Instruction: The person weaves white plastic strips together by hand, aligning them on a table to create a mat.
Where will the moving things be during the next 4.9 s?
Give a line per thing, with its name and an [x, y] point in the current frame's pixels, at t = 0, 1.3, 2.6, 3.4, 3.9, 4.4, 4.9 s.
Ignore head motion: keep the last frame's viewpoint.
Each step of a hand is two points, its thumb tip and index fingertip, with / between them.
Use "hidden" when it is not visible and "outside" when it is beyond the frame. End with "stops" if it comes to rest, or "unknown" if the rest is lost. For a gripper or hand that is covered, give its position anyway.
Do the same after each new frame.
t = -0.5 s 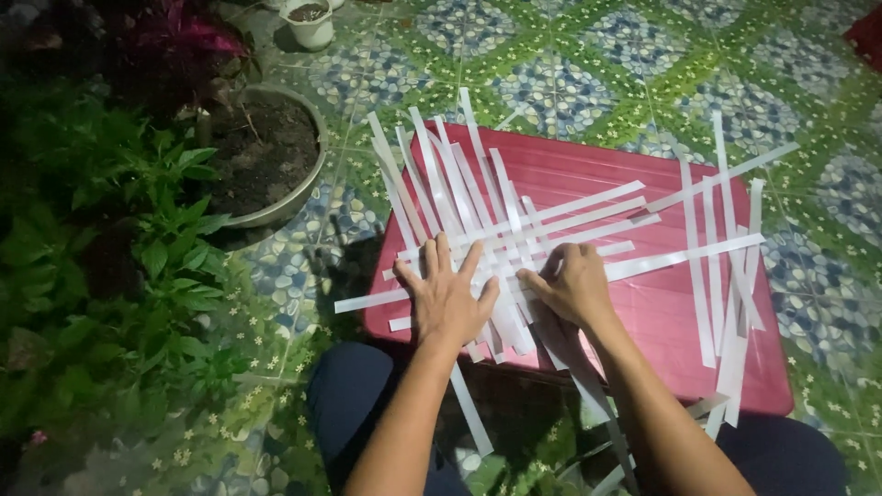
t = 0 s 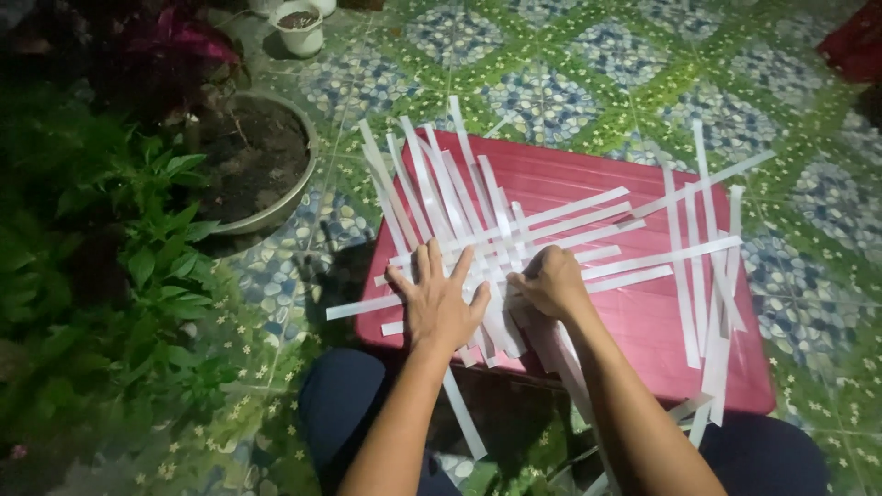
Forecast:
left hand: [488, 284]/[471, 251] [488, 285]/[467, 248] [486, 283]/[453, 244] stops
right hand: [512, 278]/[528, 275] [512, 246]/[511, 227] [502, 248]/[510, 227] [513, 248]/[522, 223] [516, 254]/[523, 223] [536, 271]/[526, 225] [528, 264]/[515, 225]

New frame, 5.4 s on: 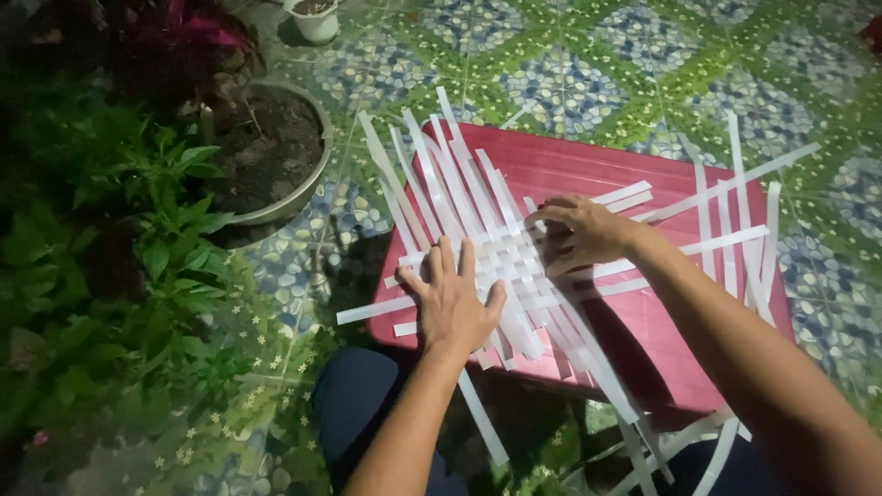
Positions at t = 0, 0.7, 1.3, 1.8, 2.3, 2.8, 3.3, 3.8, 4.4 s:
right hand: [552, 276]/[531, 222] [558, 261]/[532, 223] [577, 264]/[568, 232] [557, 268]/[550, 248] [547, 245]/[545, 211] [542, 237]/[535, 213] [545, 240]/[539, 217] [611, 229]/[618, 205] [694, 292]/[717, 272]

